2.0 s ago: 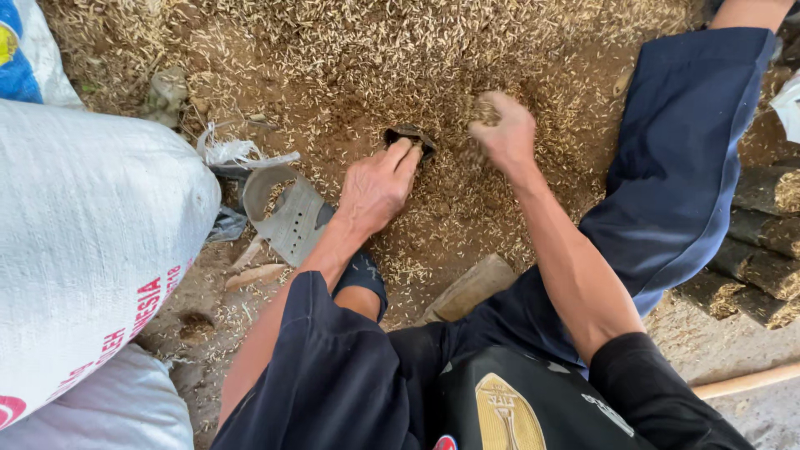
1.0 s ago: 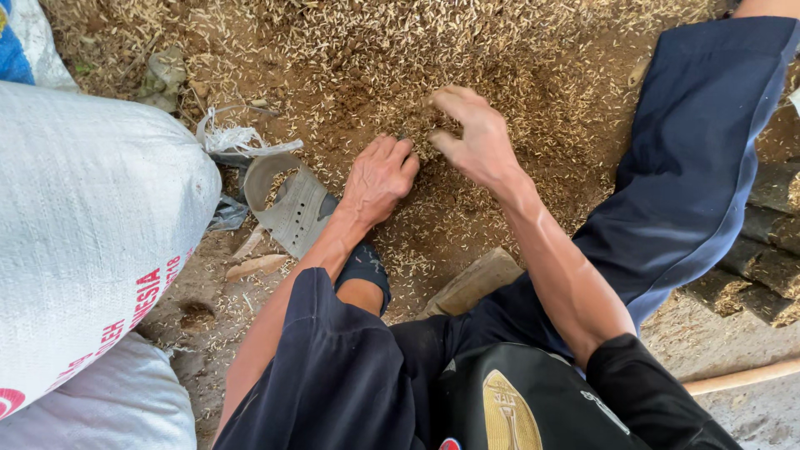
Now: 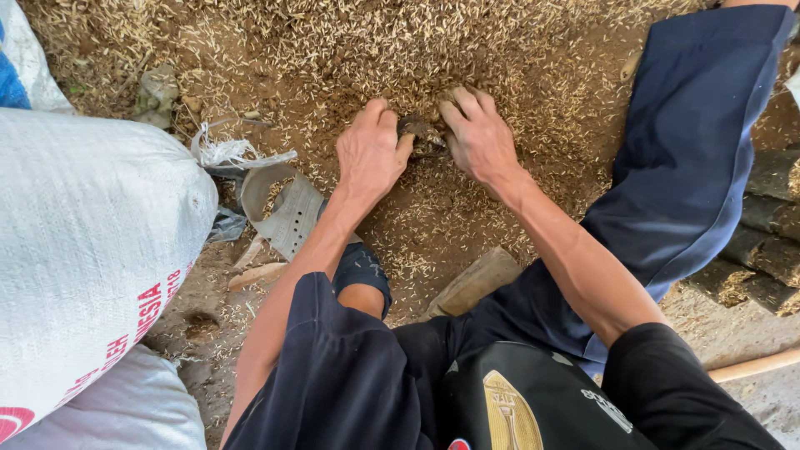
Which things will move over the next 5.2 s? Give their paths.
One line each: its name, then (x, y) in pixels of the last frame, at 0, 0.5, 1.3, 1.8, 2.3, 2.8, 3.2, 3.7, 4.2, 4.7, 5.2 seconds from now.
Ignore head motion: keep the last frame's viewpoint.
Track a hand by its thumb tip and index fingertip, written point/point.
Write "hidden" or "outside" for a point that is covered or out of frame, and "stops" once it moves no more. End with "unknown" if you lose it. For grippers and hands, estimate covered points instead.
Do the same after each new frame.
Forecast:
small black plastic seedling bag: (421, 134) (432, 124) (430, 134) (328, 126) (316, 120) (445, 133) (455, 120) (450, 129) (453, 122) (428, 123) (446, 131)
left hand: (402, 136)/(390, 121) (406, 126)/(404, 127) (402, 133)/(400, 126) (303, 144)/(305, 115) (293, 139)/(295, 111) (421, 130)/(420, 109) (432, 109)/(432, 111) (419, 120)/(421, 127) (417, 126)/(423, 127) (406, 128)/(403, 109) (421, 133)/(418, 127)
right hand: (449, 130)/(444, 105) (484, 139)/(480, 128) (447, 140)/(451, 121) (425, 102)/(420, 77) (386, 126)/(376, 114) (467, 159)/(479, 96) (490, 146)/(479, 126) (481, 132)/(469, 109) (449, 128)/(456, 98) (465, 116)/(469, 101) (496, 157)/(483, 147)

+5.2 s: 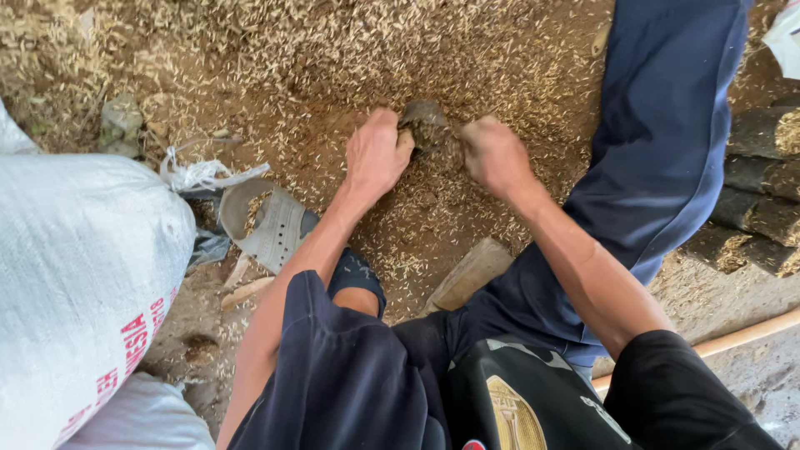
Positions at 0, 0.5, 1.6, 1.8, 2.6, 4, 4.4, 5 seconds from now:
left hand: (398, 131)/(395, 125) (401, 131)/(400, 136) (413, 122)/(403, 124) (402, 123)/(404, 127) (401, 134)/(385, 145) (375, 152)/(377, 151) (376, 115)/(360, 131) (403, 130)/(391, 136)
right hand: (478, 147)/(464, 138) (474, 131)/(465, 113) (474, 133)/(468, 125) (457, 130)/(450, 107) (426, 131)/(424, 100) (493, 122)/(487, 113) (457, 106)/(437, 80) (464, 156)/(462, 141)

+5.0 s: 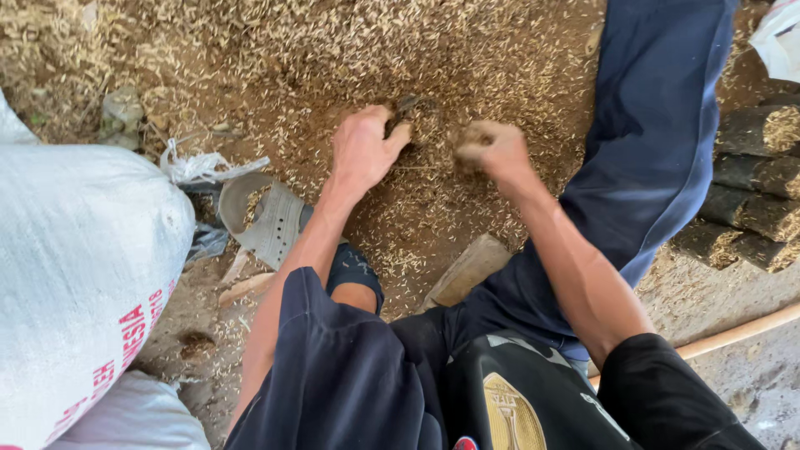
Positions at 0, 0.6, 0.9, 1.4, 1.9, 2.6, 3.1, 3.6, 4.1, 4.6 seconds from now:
left hand: (401, 128)/(389, 134) (396, 125)/(390, 130) (395, 129)/(388, 135) (396, 125)/(395, 119) (406, 139)/(391, 149) (403, 146)/(397, 112) (395, 126)/(392, 100) (404, 121)/(402, 115) stops
right hand: (461, 154)/(459, 140) (428, 131)/(445, 97) (417, 124)/(438, 77) (464, 105)/(459, 87) (451, 161)/(449, 154) (428, 116)/(430, 96) (448, 121)/(445, 95) (420, 111)/(418, 96) (437, 133)/(435, 103) (430, 117)/(434, 93)

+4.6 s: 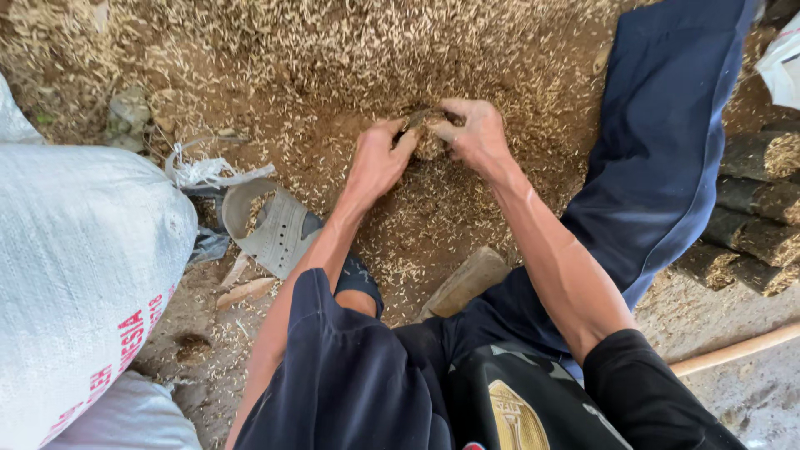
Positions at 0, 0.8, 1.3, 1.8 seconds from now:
small black plastic seedling bag: (426, 134) (414, 138) (535, 116) hidden
left hand: (411, 133)/(409, 128) (353, 161)/(338, 138) (320, 159)/(283, 114) (293, 168)/(259, 123)
right hand: (436, 126)/(441, 101) (402, 150)/(412, 108) (522, 145)/(544, 103) unknown

